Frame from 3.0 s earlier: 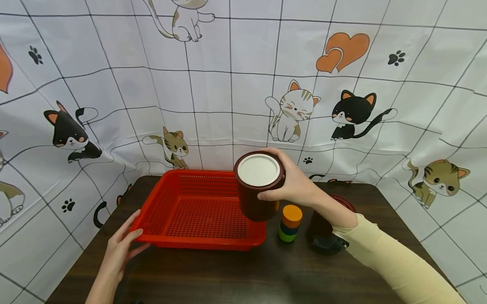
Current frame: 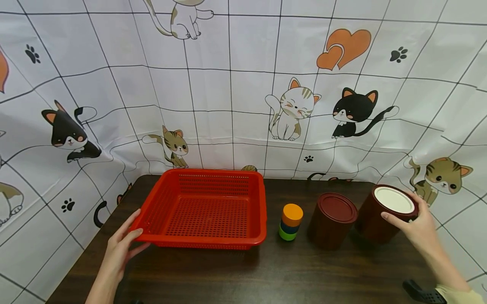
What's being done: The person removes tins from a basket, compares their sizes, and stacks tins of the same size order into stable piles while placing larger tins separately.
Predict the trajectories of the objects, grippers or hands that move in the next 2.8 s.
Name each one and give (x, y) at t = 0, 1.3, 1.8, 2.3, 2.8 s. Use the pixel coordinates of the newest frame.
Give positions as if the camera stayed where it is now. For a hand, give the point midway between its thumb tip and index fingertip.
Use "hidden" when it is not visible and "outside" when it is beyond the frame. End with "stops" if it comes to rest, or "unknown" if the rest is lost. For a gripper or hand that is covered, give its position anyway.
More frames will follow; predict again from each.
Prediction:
large brown tin with white lid: (385, 215) (376, 226) stops
right hand: (390, 199) (380, 213) stops

